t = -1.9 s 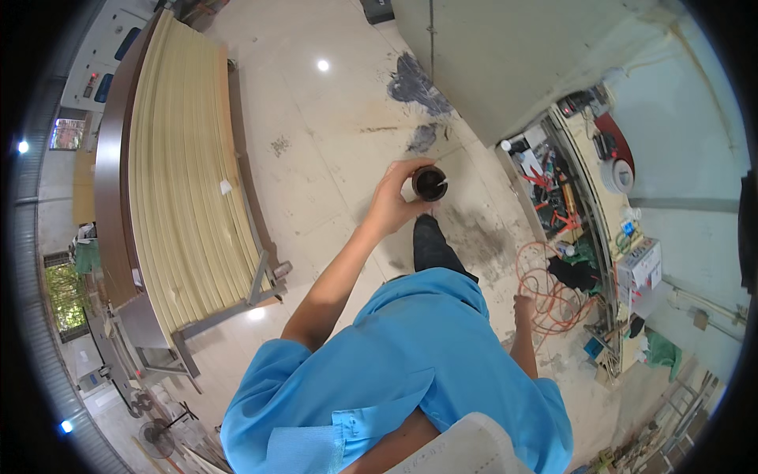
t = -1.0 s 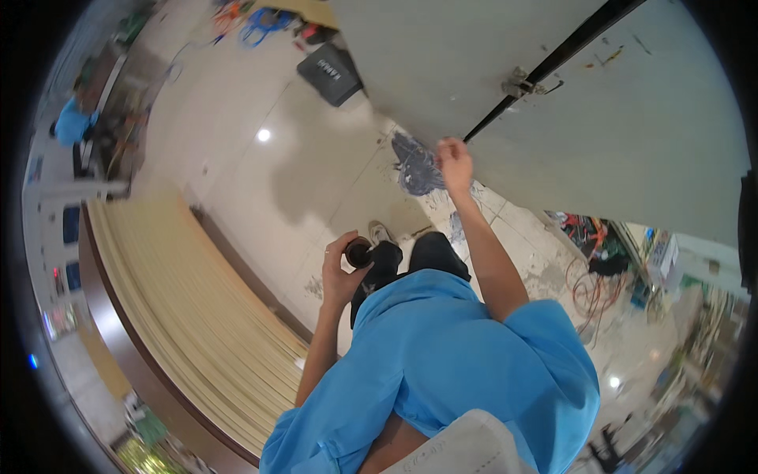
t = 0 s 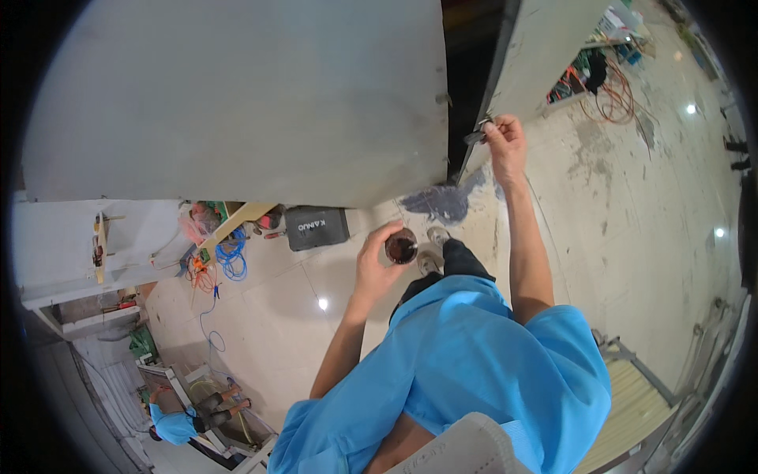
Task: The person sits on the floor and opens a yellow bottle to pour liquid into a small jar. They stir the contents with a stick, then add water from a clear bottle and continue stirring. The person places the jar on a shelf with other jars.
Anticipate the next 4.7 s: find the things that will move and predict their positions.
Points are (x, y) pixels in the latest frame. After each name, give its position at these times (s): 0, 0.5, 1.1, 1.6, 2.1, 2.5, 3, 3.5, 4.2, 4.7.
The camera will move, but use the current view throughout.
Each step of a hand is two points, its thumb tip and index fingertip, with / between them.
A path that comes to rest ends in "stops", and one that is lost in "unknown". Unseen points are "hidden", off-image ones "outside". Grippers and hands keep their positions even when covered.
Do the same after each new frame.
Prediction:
small jar of dark brown mixture: (399, 248) (439, 243) (489, 206) stops
yellow plastic bottle: hidden hidden hidden hidden hidden hidden hidden (481, 170) (486, 199) (480, 196)
yellow bottle cap: hidden hidden hidden hidden hidden hidden hidden (483, 152) (506, 180) (495, 174)
thin stirring stick: (411, 245) (450, 245) hidden hidden hidden hidden (489, 203) stops
gray metal cabinet door: (539, 59) (631, 147) (575, 176) (560, 183) (549, 189) stops
left hand: (411, 259)/(399, 227) (443, 257)/(443, 224) (488, 218)/(489, 200) (488, 213)/(492, 202) (481, 207)/(485, 191) (450, 224)/(444, 212) (459, 214)/(458, 207) (492, 183)/(474, 160) (478, 213)/(488, 200) (467, 192)/(478, 202)
right hand: (486, 125)/(493, 123) (596, 221)/(586, 205) (634, 232)/(630, 222) (619, 242)/(619, 236) (463, 160)/(462, 151) (391, 113)/(389, 107) (406, 106)/(406, 98) (478, 158)/(487, 155) (500, 180)/(504, 184) (491, 180)/(494, 182)

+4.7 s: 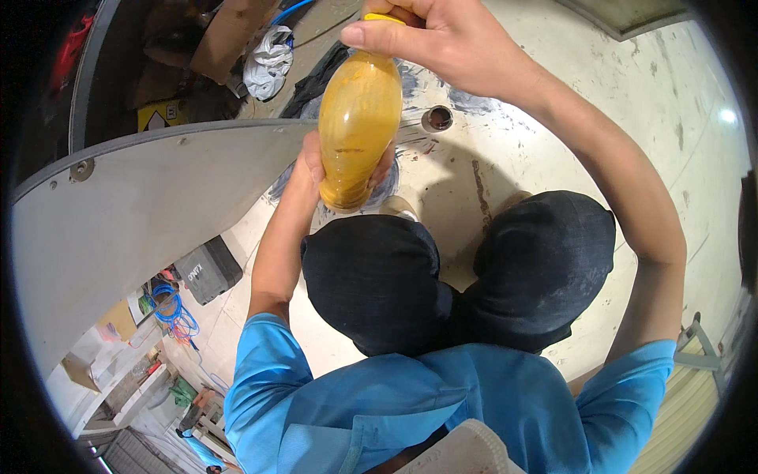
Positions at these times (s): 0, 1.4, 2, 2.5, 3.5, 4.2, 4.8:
yellow plastic bottle: (359, 121) (384, 158) stops
yellow bottle cap: (383, 20) (431, 116) (432, 112) (481, 92) (483, 148) (480, 153) (479, 153)
left hand: (326, 124)/(385, 138) (351, 197)/(386, 157) (357, 201)/(388, 158) (369, 197)/(388, 162) (365, 188)/(387, 158) stops
right hand: (344, 38)/(379, 45) (426, 106)/(440, 107) (428, 122)/(432, 108) (475, 100)/(475, 91) (477, 152)/(482, 149) (474, 158)/(479, 155) (473, 159)/(477, 155)

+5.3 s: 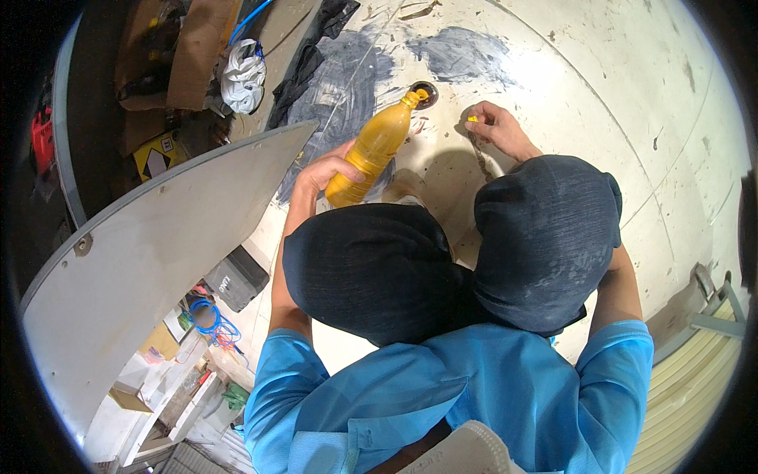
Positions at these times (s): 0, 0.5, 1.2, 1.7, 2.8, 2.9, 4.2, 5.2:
yellow plastic bottle: (373, 148) (382, 142) (390, 139) (380, 135) (352, 71) (350, 70) (317, 45) (317, 45)
yellow bottle cap: (473, 118) (466, 87) (414, 97) (397, 95) (347, 26) (345, 24) (276, 36) (276, 36)
left hand: (359, 180)/(378, 145) (373, 183)/(380, 130) (382, 180)/(386, 124) (373, 180)/(383, 115) (378, 98)/(343, 59) (378, 97)/(343, 59) (433, 109)/(424, 80) (426, 107)/(409, 79)
right hand: (467, 125)/(473, 121) (458, 96)/(464, 85) (419, 106)/(401, 85) (406, 107)/(388, 90) (341, 34)/(363, 11) (333, 37)/(356, 13) (442, 103)/(438, 94) (434, 98)/(435, 88)

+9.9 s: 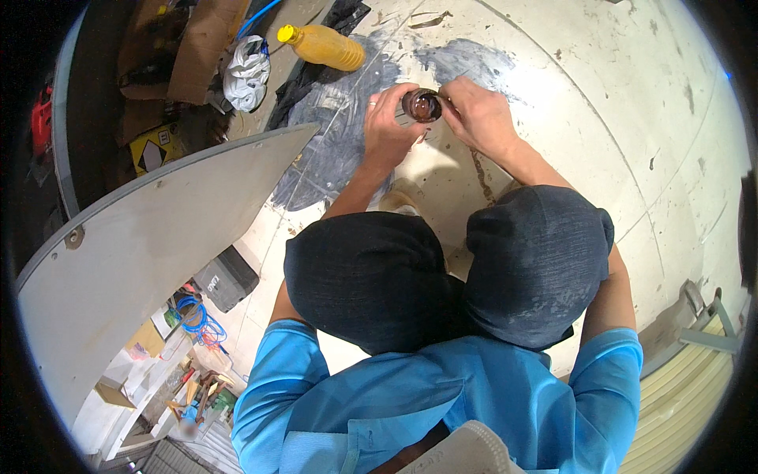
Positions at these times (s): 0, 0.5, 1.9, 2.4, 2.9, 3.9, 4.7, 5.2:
thin stirring stick: (439, 96) (439, 100) (425, 102) (421, 111) (425, 106) (417, 108) (426, 95) (428, 93)

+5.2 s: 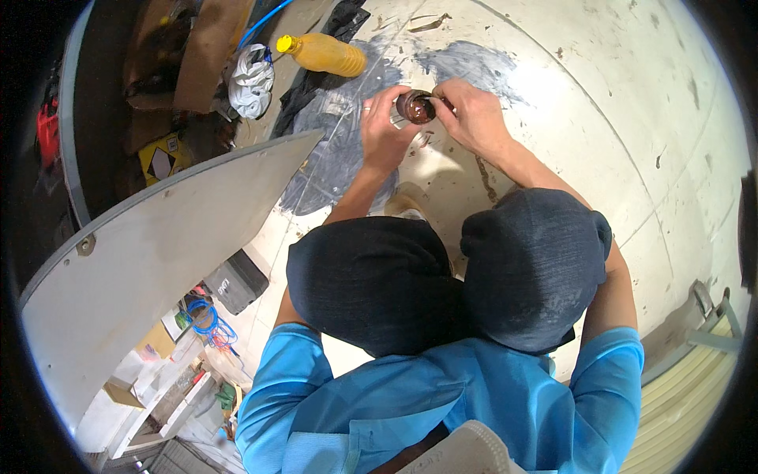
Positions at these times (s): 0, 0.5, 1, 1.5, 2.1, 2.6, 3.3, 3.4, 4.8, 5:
thin stirring stick: (429, 97) (433, 98) (432, 96) (433, 98) (424, 115) (426, 112) (425, 115) (435, 98) (429, 116) (432, 113)

